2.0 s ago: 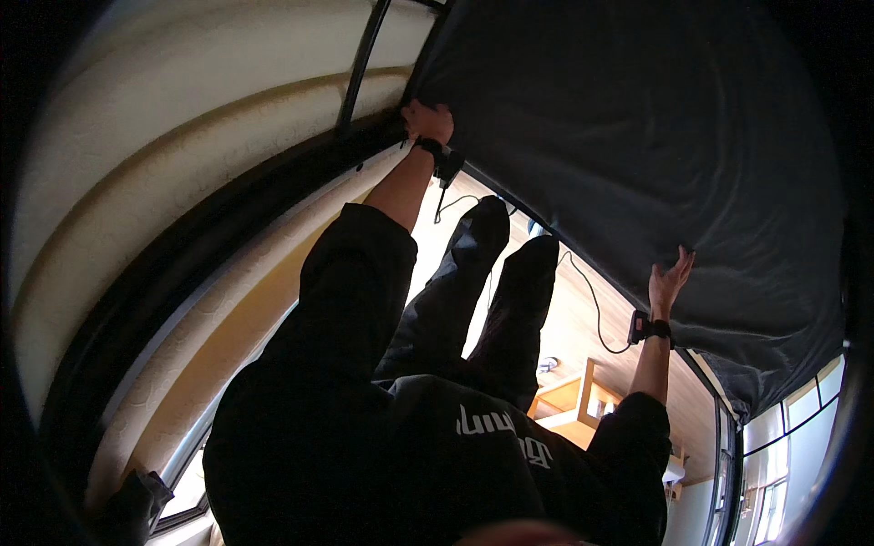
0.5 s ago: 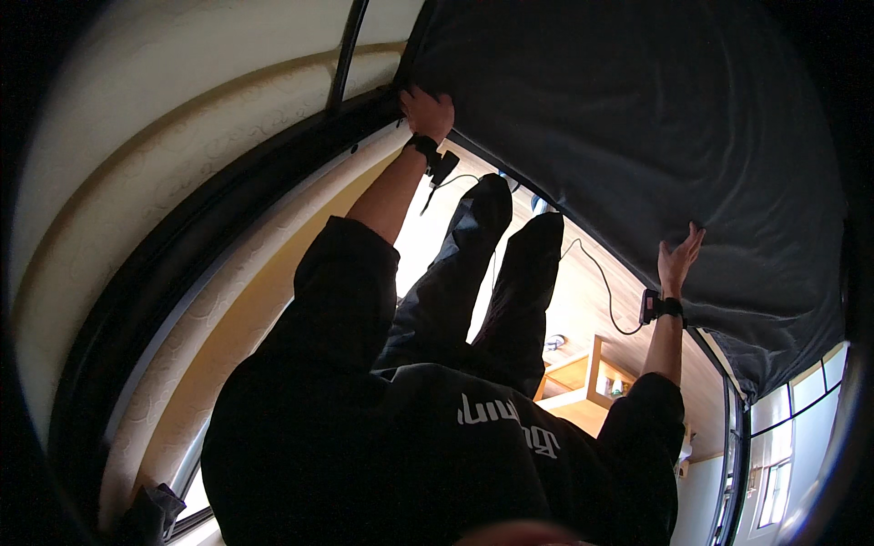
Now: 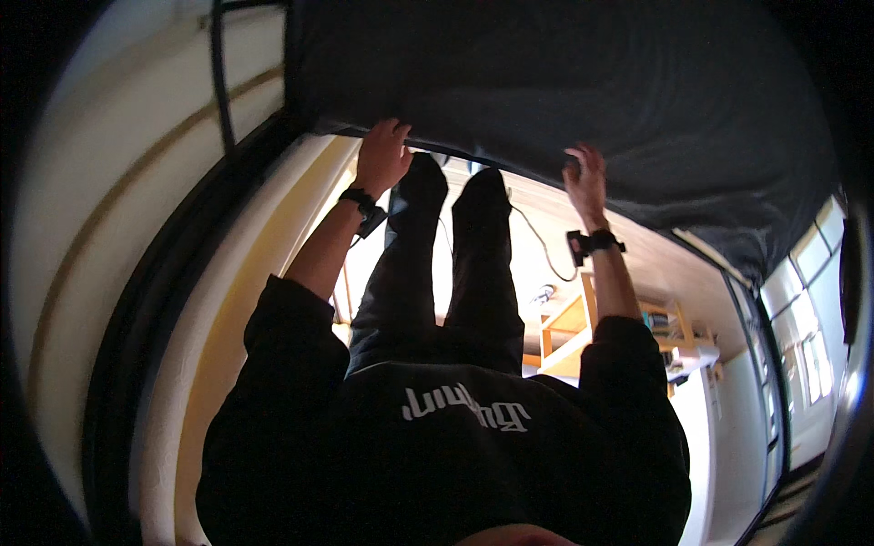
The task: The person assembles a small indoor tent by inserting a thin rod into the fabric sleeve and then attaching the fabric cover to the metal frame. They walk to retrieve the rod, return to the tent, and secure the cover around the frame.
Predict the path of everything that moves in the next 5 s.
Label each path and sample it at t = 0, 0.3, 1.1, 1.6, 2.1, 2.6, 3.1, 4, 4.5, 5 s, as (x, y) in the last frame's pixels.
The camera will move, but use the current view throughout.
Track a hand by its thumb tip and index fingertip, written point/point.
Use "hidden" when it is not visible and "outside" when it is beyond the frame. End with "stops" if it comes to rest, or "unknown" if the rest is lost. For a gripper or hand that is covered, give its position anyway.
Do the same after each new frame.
left hand: (404, 148)/(403, 126) (391, 167)/(391, 136) (521, 139)/(520, 133) (652, 237)/(649, 229) (698, 296)/(698, 290) (724, 323)/(724, 318) (755, 320)/(755, 316) (768, 350)/(768, 345) (772, 352)/(772, 349) (778, 341)/(778, 338)
right hand: (571, 165)/(572, 147) (557, 214)/(556, 206) (493, 302)/(493, 296) (540, 351)/(544, 347) (605, 381)/(607, 376) (659, 378)/(660, 375) (703, 382)/(704, 379) (735, 373)/(735, 370) (742, 373)/(742, 370) (756, 376)/(757, 374)

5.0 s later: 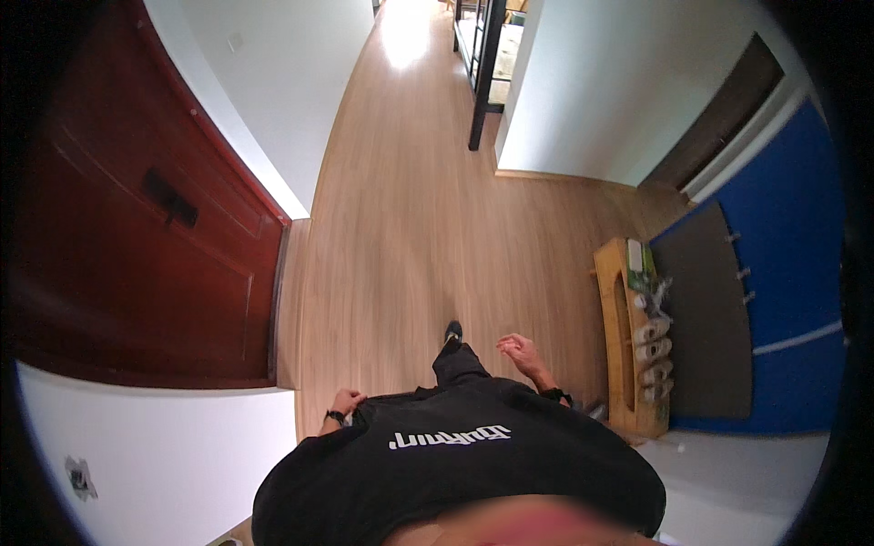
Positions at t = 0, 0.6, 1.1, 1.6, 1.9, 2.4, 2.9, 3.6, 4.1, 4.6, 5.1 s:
left hand: (366, 396)/(361, 399) (388, 175)/(393, 178) (369, 94)/(377, 101) (385, 31)/(390, 34) (377, 14)/(381, 16) (379, 12)/(381, 15) (379, 3)/(379, 6) outside outside outside outside
right hand: (504, 344)/(498, 340) (433, 154)/(426, 159) (406, 86)/(402, 93) (411, 36)/(411, 40) (397, 20)/(397, 24) (407, 9)/(406, 14) outside/(414, 1) outside outside outside outside

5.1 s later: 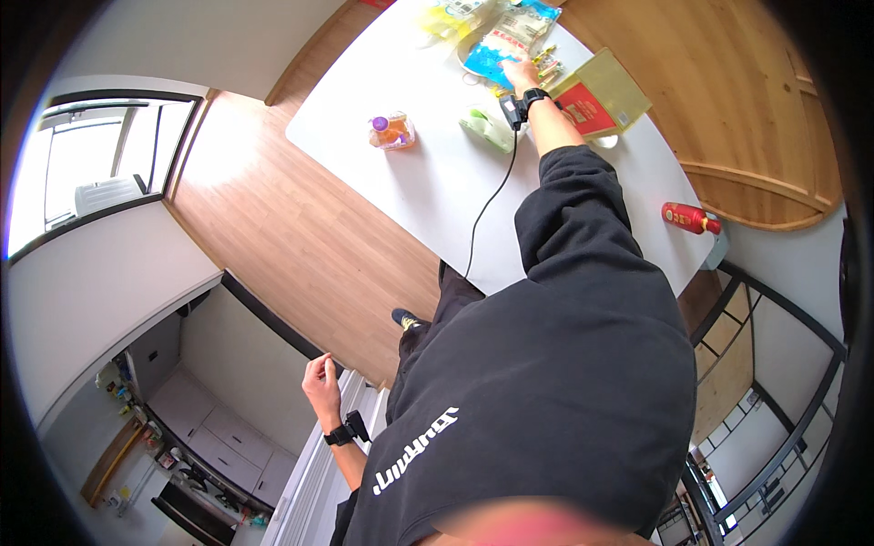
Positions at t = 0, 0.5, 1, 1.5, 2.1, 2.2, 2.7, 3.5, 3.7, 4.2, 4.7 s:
thin wooden chopstick: hidden hidden (430, 143) (407, 255) (517, 295) (513, 293) (491, 269) (514, 227) (559, 318) (568, 437) (629, 465)
yellow chopstick wrapper: hidden hidden (433, 142) (408, 253) (490, 312) (498, 306) (484, 291) (509, 184) (509, 184) hidden hidden
left hand: (329, 360)/(330, 356) (307, 329)/(308, 326) (288, 212)/(286, 189) (393, 189)/(427, 203) (503, 284)/(516, 280) (516, 284)/(522, 274) (494, 245)/(495, 242) (495, 187)/(496, 182) (553, 288)/(556, 283) (562, 430)/(559, 426) (620, 435)/(621, 431)
right hand: (501, 63)/(513, 59) (521, 74)/(520, 72) (472, 134)/(474, 129) (440, 242)/(437, 237) (502, 305)/(497, 308) (499, 305)/(496, 310) (484, 284)/(483, 289) (528, 262)/(517, 257) (561, 357)/(558, 344) (570, 446)/(570, 439) (584, 471)/(583, 467)

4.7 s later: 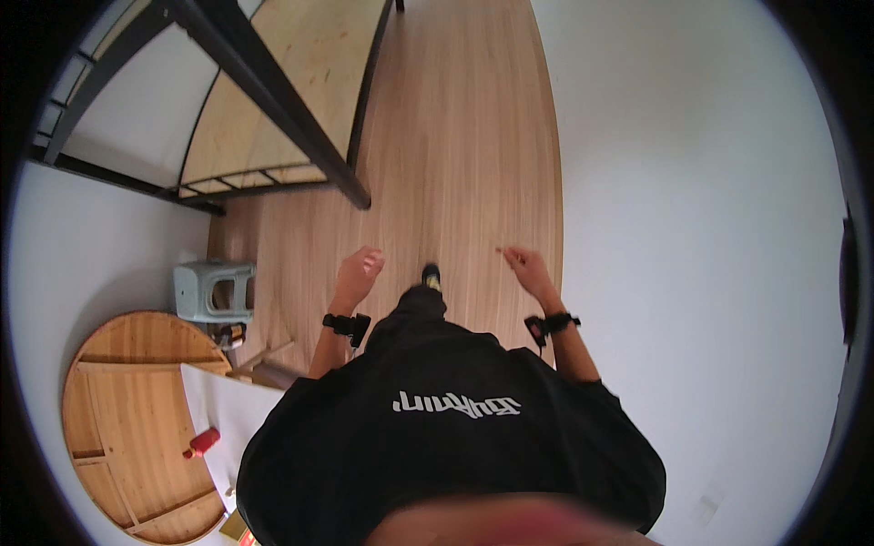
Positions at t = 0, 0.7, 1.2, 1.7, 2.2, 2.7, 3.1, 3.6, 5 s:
thin wooden chopstick: (418, 199) outside outside outside outside outside outside outside outside
left hand: (388, 260)/(384, 252) outside outside outside outside outside outside outside outside
right hand: (504, 252)/(500, 250) outside outside outside outside outside outside outside outside

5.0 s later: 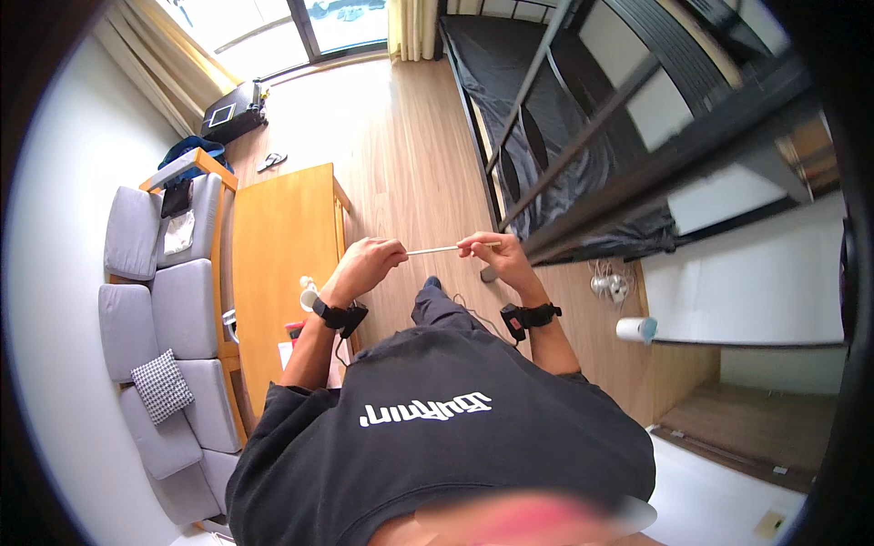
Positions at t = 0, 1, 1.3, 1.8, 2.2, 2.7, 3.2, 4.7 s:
thin wooden chopstick: (442, 248) (438, 19) (438, 8) (463, 3) (473, 9) (511, 17) (503, 23) (488, 27)
left hand: (405, 256)/(399, 256) (417, 24)/(413, 26) (420, 14)/(417, 15) (417, 17)/(415, 19) (411, 33)/(409, 36) (464, 23)/(462, 21) (506, 28)/(501, 26) (477, 38)/(473, 35)
right hand: (472, 245)/(462, 246) (444, 14)/(441, 19) (437, 5)/(437, 10) (461, 0)/(463, 6) (470, 7)/(471, 14) (510, 12)/(507, 17) (504, 23)/(501, 22) (485, 24)/(483, 27)

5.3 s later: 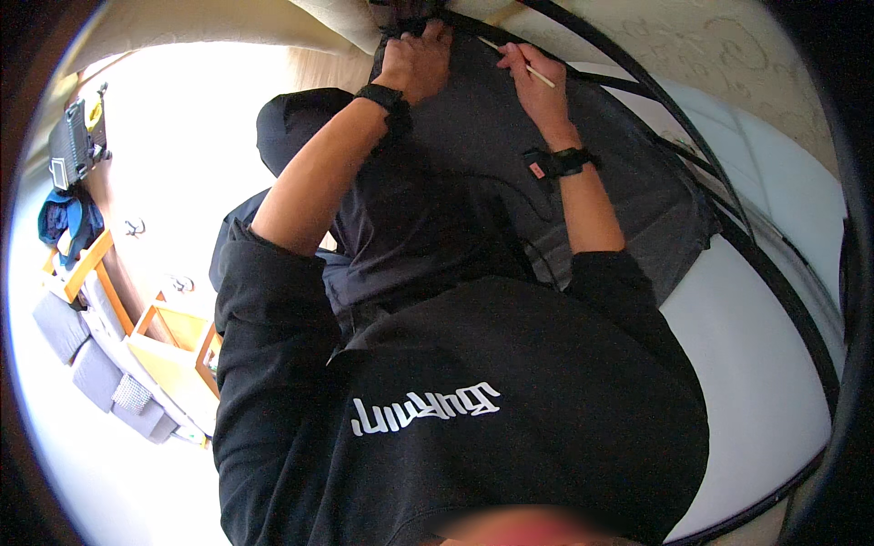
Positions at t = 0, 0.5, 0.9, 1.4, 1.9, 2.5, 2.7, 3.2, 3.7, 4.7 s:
thin wooden chopstick: (516, 61) (518, 32) (495, 31) (542, 52) (588, 90) (581, 115) (569, 96) (565, 100) (569, 88) (599, 121)
left hand: (438, 63)/(442, 32) (452, 65)/(466, 38) (450, 71)/(467, 37) (444, 70)/(462, 33) (440, 71)/(458, 35) (461, 78)/(470, 54) (478, 97)/(499, 69) (489, 96)/(510, 65) (489, 98)/(510, 66) (501, 107)/(523, 80)
right hand: (508, 49)/(499, 51) (497, 24)/(493, 33) (494, 33)/(490, 25) (542, 47)/(537, 44) (585, 89)/(583, 84) (579, 113)/(585, 109) (567, 97)/(567, 93) (565, 95)/(562, 90) (561, 85)/(560, 79) (598, 117)/(600, 117)

